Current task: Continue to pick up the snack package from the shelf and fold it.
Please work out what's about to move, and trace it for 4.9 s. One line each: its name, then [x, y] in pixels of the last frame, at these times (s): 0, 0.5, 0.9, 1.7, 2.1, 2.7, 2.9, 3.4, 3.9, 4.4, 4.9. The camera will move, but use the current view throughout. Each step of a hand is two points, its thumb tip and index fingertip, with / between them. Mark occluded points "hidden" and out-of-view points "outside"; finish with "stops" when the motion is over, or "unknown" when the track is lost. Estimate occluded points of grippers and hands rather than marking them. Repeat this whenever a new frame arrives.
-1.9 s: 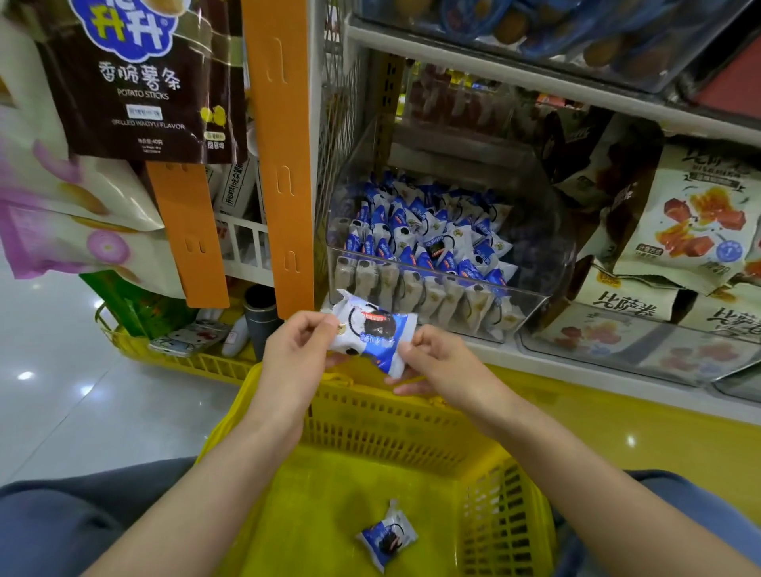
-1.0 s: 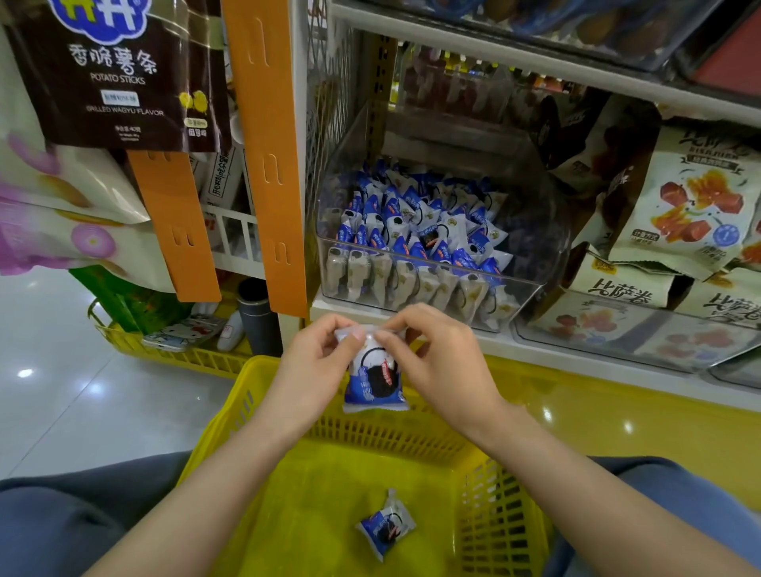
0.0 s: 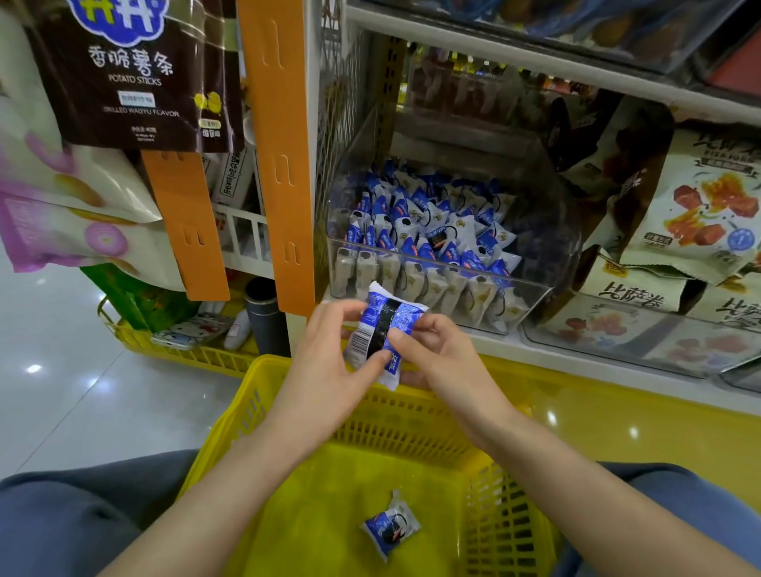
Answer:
blue and white cookie packet: [384, 334] [386, 343] [385, 348] [376, 356] [376, 347] [384, 330] [364, 293] [344, 270] [354, 296] [369, 276] [447, 191]
blue and white cookie packet: hidden hidden hidden hidden hidden hidden hidden [446, 236] [390, 240] [338, 309] [339, 301]
left hand: [389, 349]/[377, 304] [366, 352]/[383, 312] [371, 337]/[382, 311] [357, 326]/[377, 327] [350, 323]/[369, 325] [376, 324]/[386, 305] [352, 291]/[365, 283] [332, 268]/[342, 257] [340, 282]/[353, 280] [357, 286]/[355, 274] [342, 276]/[348, 271]
right hand: [388, 332]/[393, 321] [381, 340]/[396, 337] [372, 346]/[380, 327] [356, 362]/[376, 323] [374, 332]/[368, 318] [393, 307]/[387, 305] [429, 226]/[423, 203] [448, 227]/[458, 224] [415, 225]/[413, 230] [386, 268]/[379, 264] [451, 180]/[457, 180]

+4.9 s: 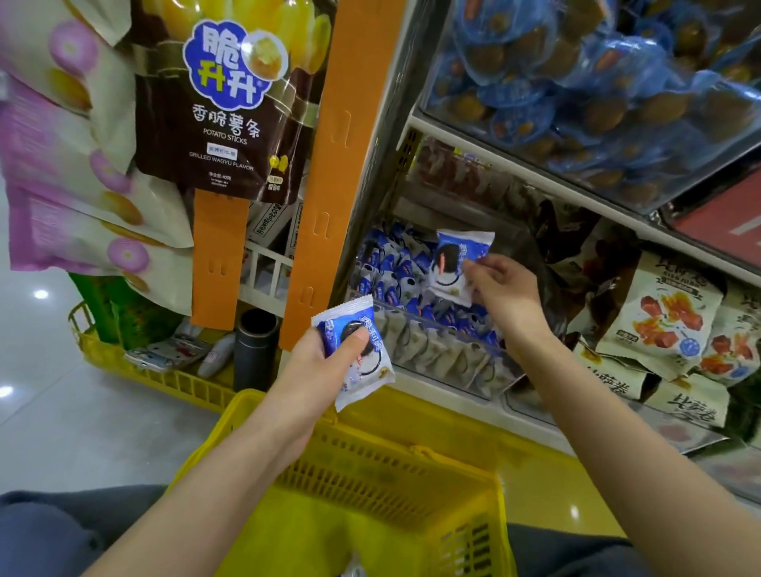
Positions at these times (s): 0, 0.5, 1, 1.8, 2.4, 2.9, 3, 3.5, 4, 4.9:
blue and white cookie packet: [458, 265] [432, 281] [414, 288] hidden hidden hidden hidden hidden hidden hidden
blue and white cookie packet: [356, 351] [355, 335] [357, 334] [386, 393] [378, 432] [396, 383] [393, 374] [369, 395] [378, 410] [374, 390]
left hand: [365, 330]/[365, 324] [365, 314]/[362, 307] [363, 313]/[357, 302] [399, 375]/[396, 362] [380, 383]/[380, 401] [402, 390]/[387, 372] [384, 372]/[377, 359] [375, 366]/[371, 384] [382, 374]/[367, 367] [378, 388]/[378, 378]
right hand: [463, 258]/[466, 257] [437, 279]/[447, 281] [415, 277]/[429, 294] [395, 358]/[394, 359] [382, 394]/[384, 400] [431, 365]/[429, 372] [425, 371]/[423, 377] [379, 394]/[385, 370] [399, 383]/[400, 390] [383, 391]/[376, 378]

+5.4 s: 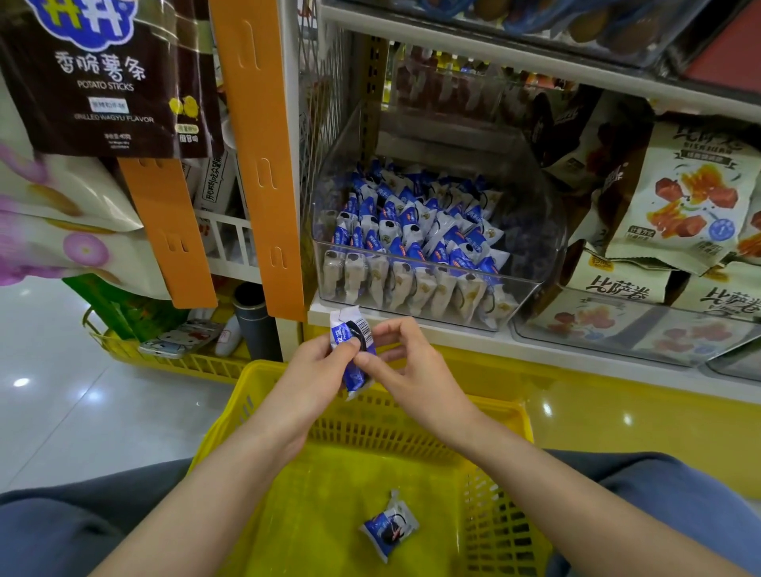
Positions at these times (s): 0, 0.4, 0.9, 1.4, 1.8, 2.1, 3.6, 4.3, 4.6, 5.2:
blue and white cookie packet: [353, 350] [355, 353] [366, 354] [349, 347] [367, 345] [379, 325] [372, 316] [351, 287] [349, 295] [338, 328]
blue and white cookie packet: hidden hidden hidden hidden hidden hidden hidden [444, 231] [453, 210] [337, 318]
left hand: [354, 335]/[373, 331] [360, 335]/[377, 338] [369, 340]/[367, 336] [350, 328]/[351, 331] [352, 326]/[361, 328] [362, 332]/[360, 324] [367, 310]/[377, 303] [339, 272]/[345, 271] [338, 276]/[344, 282] [363, 301]/[366, 284]
right hand: [348, 354]/[367, 334] [360, 353]/[355, 336] [382, 343]/[368, 352] [358, 356]/[356, 327] [362, 335]/[367, 325] [388, 320]/[396, 313] [388, 313]/[382, 289] [444, 232]/[458, 241] [460, 182]/[459, 189] [358, 287]/[354, 294]

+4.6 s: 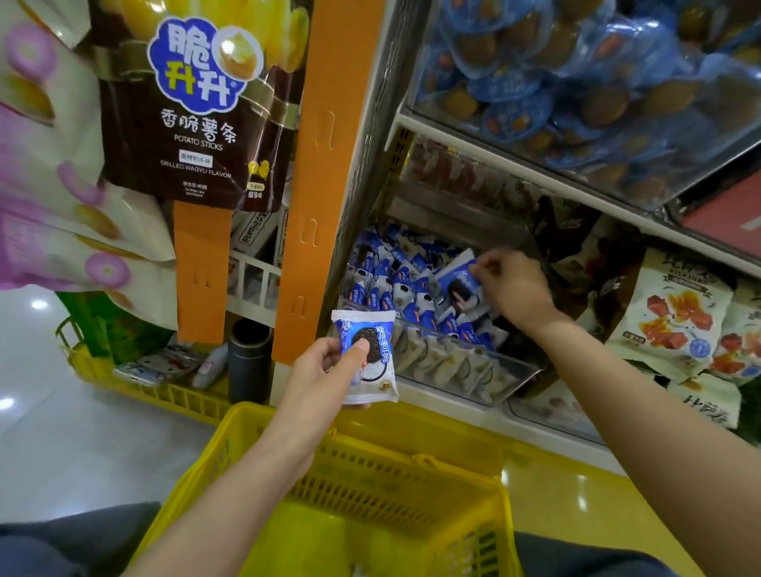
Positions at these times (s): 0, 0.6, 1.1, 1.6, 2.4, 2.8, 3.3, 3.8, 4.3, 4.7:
blue and white cookie packet: [366, 356] [360, 391] [419, 345] [457, 276] [442, 295] hidden hidden hidden hidden hidden
blue and white cookie packet: [463, 285] [361, 381] [369, 389] [355, 364] [354, 350] [358, 359] [381, 417] [380, 443] [385, 382] [386, 445]
left hand: [361, 337]/[362, 342] [396, 371]/[389, 349] [389, 373]/[401, 355] [372, 349]/[374, 326] [369, 332]/[367, 316] [373, 339]/[368, 318] [400, 399]/[395, 376] [382, 385]/[389, 405] [351, 364]/[359, 365] [384, 394]/[393, 404]
right hand: [473, 263]/[470, 268] [385, 354]/[381, 360] [422, 341]/[421, 352] [460, 272]/[471, 260] [430, 291]/[441, 300] [427, 258]/[419, 259] [395, 380]/[389, 374] [386, 400]/[389, 400] [406, 398]/[409, 380] [380, 406]/[382, 395]

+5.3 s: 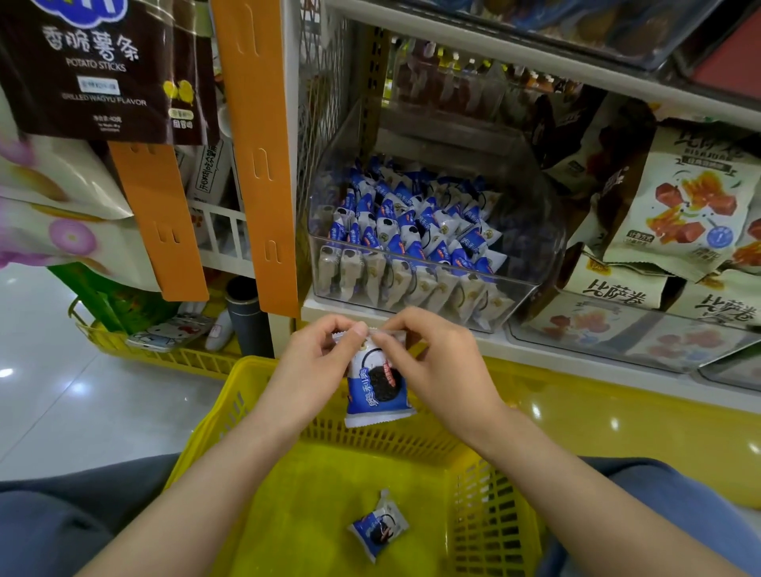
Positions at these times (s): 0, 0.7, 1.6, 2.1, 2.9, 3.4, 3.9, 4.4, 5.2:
blue and white cookie packet: [376, 379] [363, 337] [376, 363] [364, 336] [359, 337] [371, 341] [363, 364] [363, 357] [355, 334]
left hand: [366, 323]/[376, 334] [344, 308]/[350, 314] [356, 330]/[347, 319] [370, 329]/[371, 307] [355, 319]/[359, 310] [370, 336]/[361, 313] [356, 334]/[359, 336] [347, 332]/[357, 325] [365, 328]/[365, 318]
right hand: [372, 333]/[379, 338] [363, 365]/[370, 322] [390, 317]/[388, 328] [379, 319]/[372, 310] [382, 328]/[379, 321] [376, 332]/[384, 340] [364, 348]/[384, 354] [349, 359]/[362, 327] [341, 374]/[358, 312]

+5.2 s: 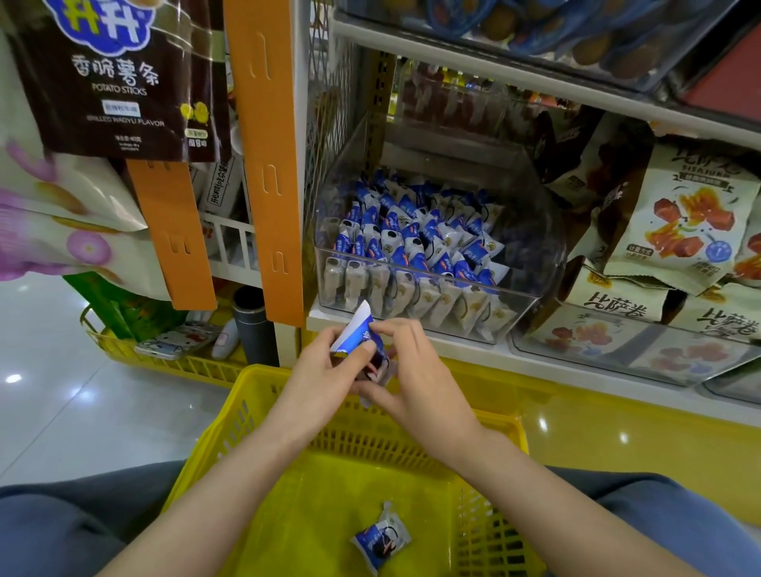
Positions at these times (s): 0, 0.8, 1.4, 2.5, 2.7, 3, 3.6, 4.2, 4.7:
blue and white cookie packet: [360, 344] [373, 323] [361, 267] [365, 298] [362, 323] [380, 296] [471, 210] [457, 239] hidden
blue and white cookie packet: hidden hidden [480, 233] [428, 259] [378, 308] [351, 319] [350, 300] [357, 293] [366, 310]
left hand: [370, 339]/[370, 329] [375, 325]/[377, 310] [357, 263]/[353, 249] [350, 284]/[363, 297] [357, 279]/[389, 294] [369, 298]/[381, 279] [363, 278]/[366, 270] [365, 272]/[364, 260] [368, 278]/[374, 280]
right hand: [346, 383]/[363, 322] [388, 339]/[385, 320] [483, 232]/[476, 220] [433, 235]/[431, 249] [386, 289]/[394, 304] [391, 287]/[388, 283] [478, 203]/[492, 189] [450, 242]/[460, 247] [444, 211]/[439, 214]

